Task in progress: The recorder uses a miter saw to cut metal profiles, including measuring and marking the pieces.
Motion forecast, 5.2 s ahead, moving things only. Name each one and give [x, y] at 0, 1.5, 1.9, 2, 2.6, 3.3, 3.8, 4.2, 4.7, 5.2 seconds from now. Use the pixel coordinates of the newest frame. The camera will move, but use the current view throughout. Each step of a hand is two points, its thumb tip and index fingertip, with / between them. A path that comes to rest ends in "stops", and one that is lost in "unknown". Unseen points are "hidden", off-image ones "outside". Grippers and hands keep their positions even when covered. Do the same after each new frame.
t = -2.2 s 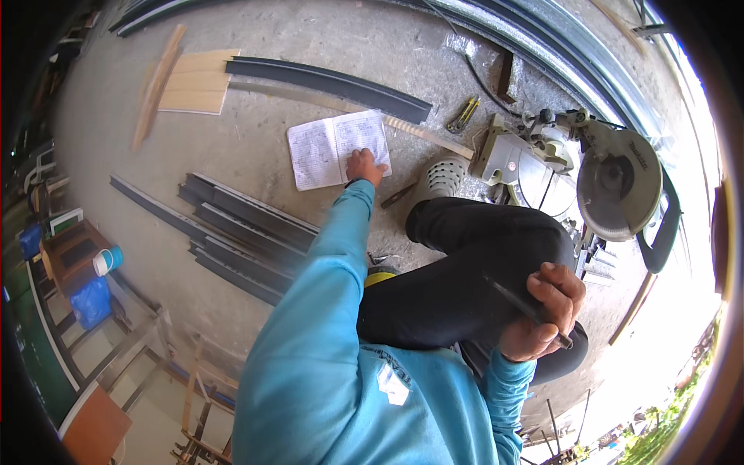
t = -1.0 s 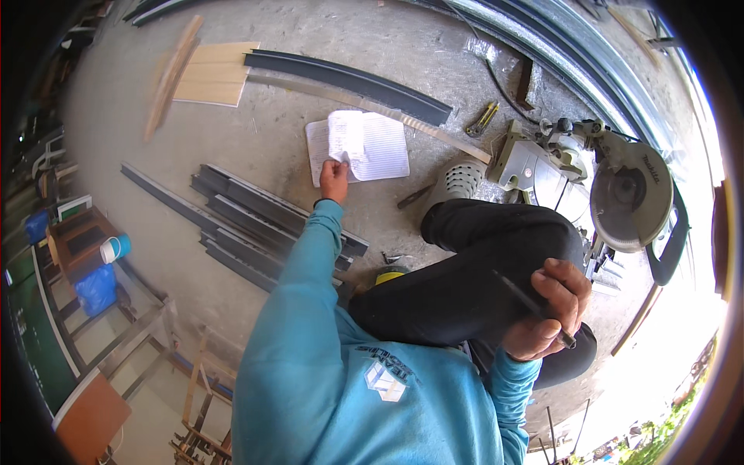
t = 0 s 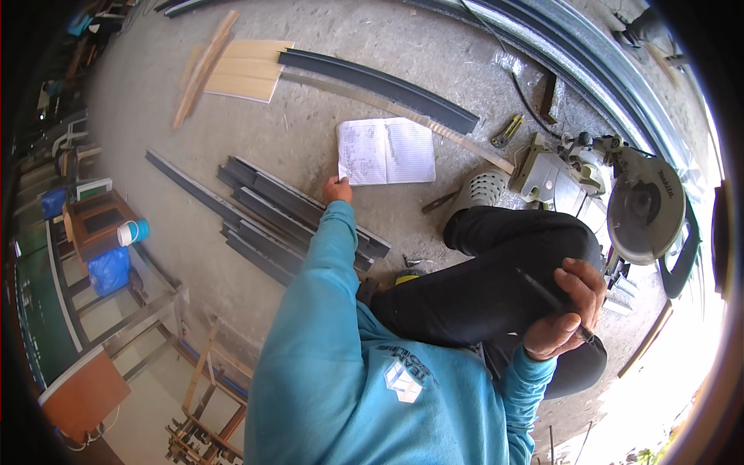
black pen: [556, 305] [554, 304] [556, 306] [556, 306] [566, 304] outside hidden hidden hidden hidden
left hand: [347, 177]/[344, 179] [396, 189]/[389, 162] [397, 185]/[389, 160] [405, 176]/[395, 155] [541, 295]/[559, 277] unknown
right hand: [577, 318]/[566, 269] [579, 319]/[565, 267] [583, 320]/[568, 269] [583, 320]/[569, 267] [570, 324]/[601, 240] outside outside outside outside [496, 451]/[503, 432]

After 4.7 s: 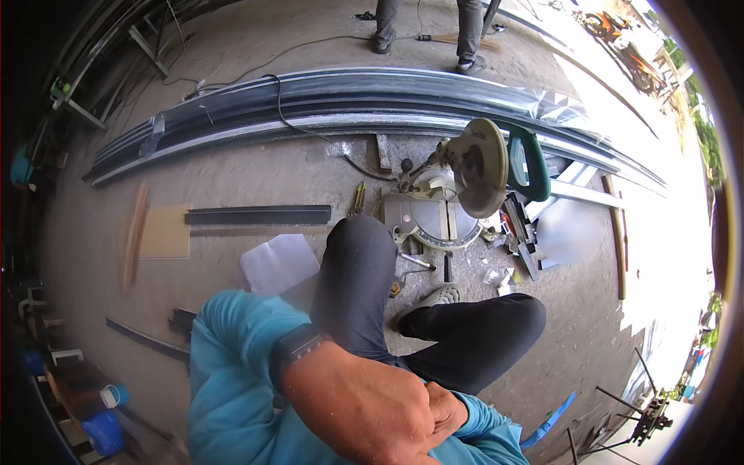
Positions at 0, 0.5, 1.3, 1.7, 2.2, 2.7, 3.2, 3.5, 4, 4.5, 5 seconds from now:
long dark gray metal profile: hidden hidden hidden hidden hidden hidden [396, 117] [399, 124] [399, 115] [410, 117] [429, 115]
metal profile with white printed film: [360, 121] [360, 121] [388, 120] [384, 140] [383, 150] [388, 152] stops
left hand: [414, 459]/[421, 457] [453, 362]/[473, 350] [363, 130]/[356, 123] [361, 141]/[362, 125] [361, 145]/[364, 129] [370, 132]/[361, 129] [358, 129]/[345, 132] [351, 120]/[348, 121] [358, 110]/[345, 117] [348, 120]/[352, 104] [339, 116]/[348, 107]
right hand: [406, 459]/[404, 443] [419, 422]/[405, 400] [534, 174]/[557, 149] [538, 173]/[558, 162] [536, 175]/[559, 164] [536, 176]/[561, 166] [538, 172]/[562, 171] [536, 169]/[560, 169] [534, 171]/[560, 172] [521, 177]/[551, 157] [537, 155]/[549, 155]

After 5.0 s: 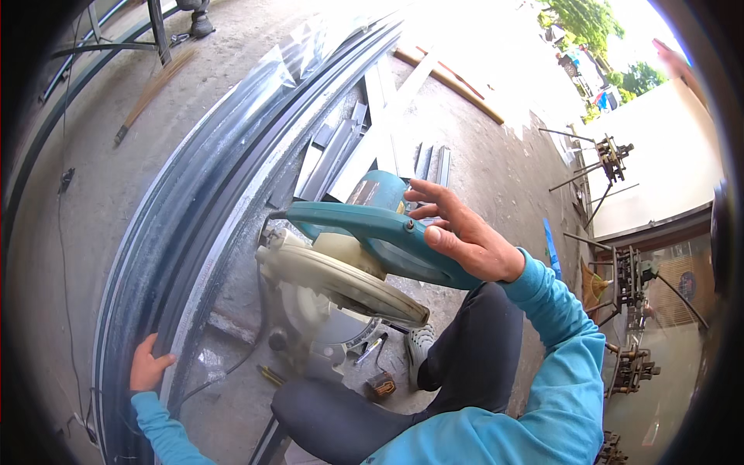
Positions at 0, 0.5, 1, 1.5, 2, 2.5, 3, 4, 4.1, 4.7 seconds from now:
long dark gray metal profile: [207, 238] [186, 248] [154, 291] [164, 310] [186, 270] [250, 204] [234, 234] [244, 224] [213, 271] [237, 237]
left hand: [169, 364]/[157, 339] [138, 427]/[121, 405] outside/[117, 455] unknown
right hand: [432, 248]/[417, 188] [356, 159]/[351, 120] [199, 243]/[175, 228] [171, 360]/[141, 344] [228, 220]/[201, 217] [347, 122]/[332, 115] [306, 159]/[288, 155] [318, 146]/[287, 147] [335, 125]/[306, 127] [286, 191]/[256, 186]

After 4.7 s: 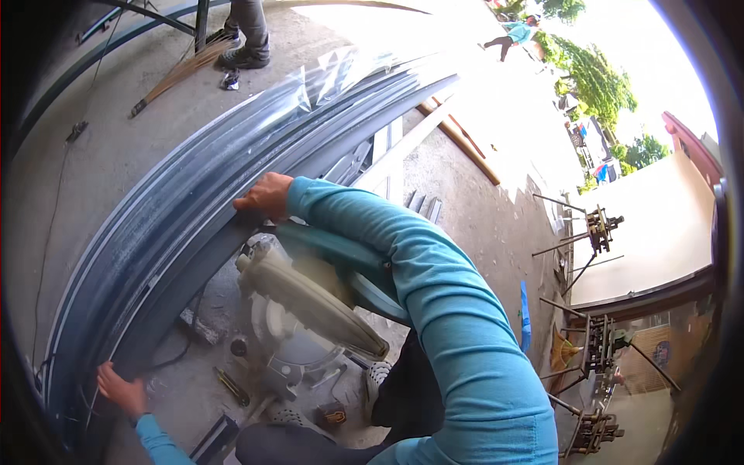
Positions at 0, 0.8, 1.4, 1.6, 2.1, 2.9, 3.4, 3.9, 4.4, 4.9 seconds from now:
long dark gray metal profile: [215, 246] [217, 229] [157, 277] [185, 267] [153, 293] [334, 443] [347, 435] [341, 359] [398, 375] [386, 355]
left hand: [123, 375]/[105, 359] [194, 275]/[181, 249] [159, 311]/[139, 295] [169, 296]/[146, 269] [80, 407]/[58, 387] outside outside [247, 439]/[227, 422] outside/[245, 460] [257, 464]/[242, 458]
right hand: [267, 213]/[241, 203] [252, 209]/[232, 198] [273, 196]/[253, 183] [319, 163]/[297, 148] [369, 127]/[350, 113] [474, 187]/[471, 171] [400, 253]/[402, 252] [328, 306]/[340, 290] [377, 274]/[357, 282] [357, 301]/[345, 311]

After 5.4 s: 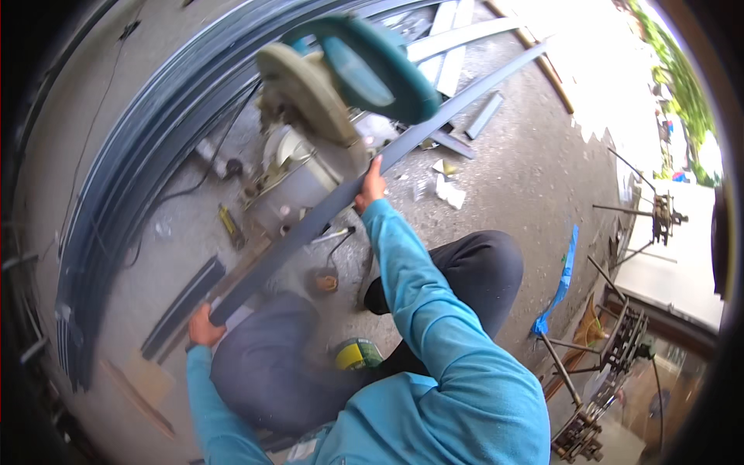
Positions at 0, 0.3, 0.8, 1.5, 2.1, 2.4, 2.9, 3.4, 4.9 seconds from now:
long dark gray metal profile: [345, 194] [253, 208] [209, 270] [199, 332] stops
tape measure with yellow blade: [324, 280] [324, 280] hidden hidden [250, 269] [277, 203] [358, 186] [336, 186] [324, 169]
left hand: [223, 321]/[210, 308] [197, 296]/[187, 280] [260, 240]/[245, 220] [279, 315]/[271, 314] [254, 281]/[250, 279] [264, 243]/[260, 235] [180, 314]/[179, 311] [207, 293]/[212, 290] [249, 254]/[234, 244]
right hand: [385, 155]/[367, 163] [360, 152]/[367, 143] [339, 268]/[332, 257] [411, 251]/[398, 240] [395, 233]/[378, 222] [406, 220]/[389, 207] [347, 223]/[325, 207] [327, 217]/[306, 212] [324, 188]/[296, 184]

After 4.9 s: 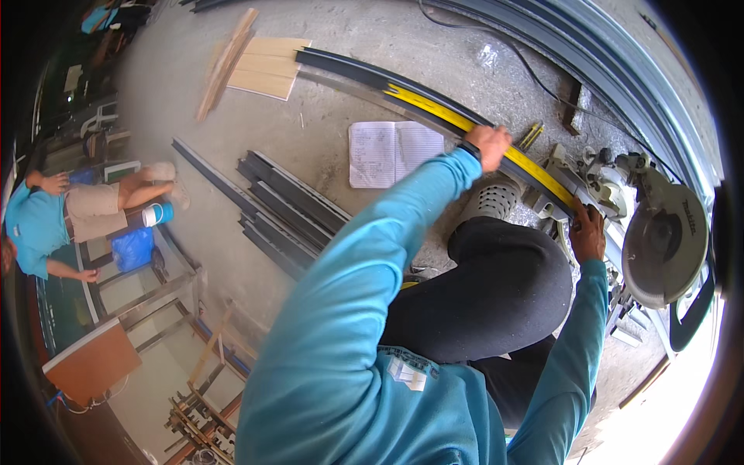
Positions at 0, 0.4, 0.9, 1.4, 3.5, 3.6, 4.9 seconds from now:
left hand: [497, 160]/[501, 142] [509, 197]/[508, 183] [467, 219]/[457, 216] [468, 223]/[452, 221] [442, 227]/[434, 224] stops

